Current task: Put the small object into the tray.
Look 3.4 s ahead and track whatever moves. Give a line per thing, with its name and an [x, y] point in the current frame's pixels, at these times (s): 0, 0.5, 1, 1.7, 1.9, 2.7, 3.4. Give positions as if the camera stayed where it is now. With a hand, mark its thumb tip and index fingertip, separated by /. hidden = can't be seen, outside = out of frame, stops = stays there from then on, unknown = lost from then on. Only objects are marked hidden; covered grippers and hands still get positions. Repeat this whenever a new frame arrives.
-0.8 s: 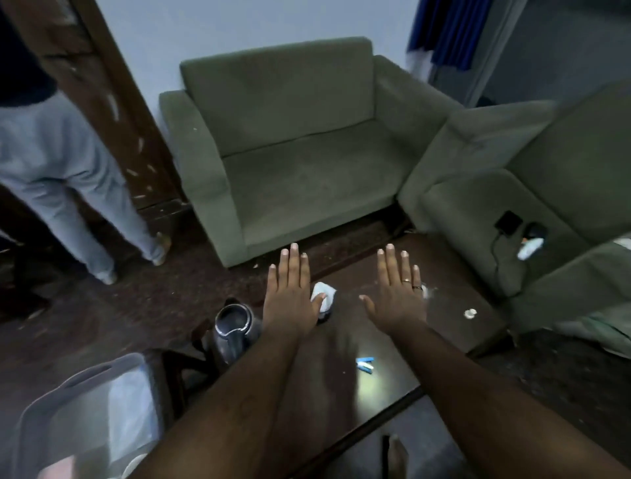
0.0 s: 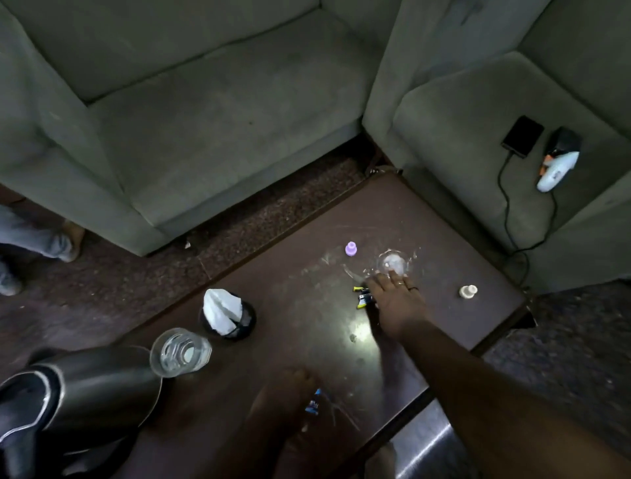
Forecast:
small blue and white packets: [314, 403] [336, 309] [309, 285] [262, 242] [245, 227] outside hidden
small yellow and black packets: [363, 296] [380, 287] [472, 291] [426, 273] [370, 241] outside outside
left hand: [307, 413]/[313, 383] [340, 317]/[337, 294] [364, 250]/[359, 240] [316, 254]/[316, 247] [242, 226]/[244, 220] outside outside
right hand: [378, 303]/[368, 279] [389, 297]/[390, 285] [473, 297]/[477, 289] [426, 284]/[428, 273] [371, 251]/[376, 248] outside outside

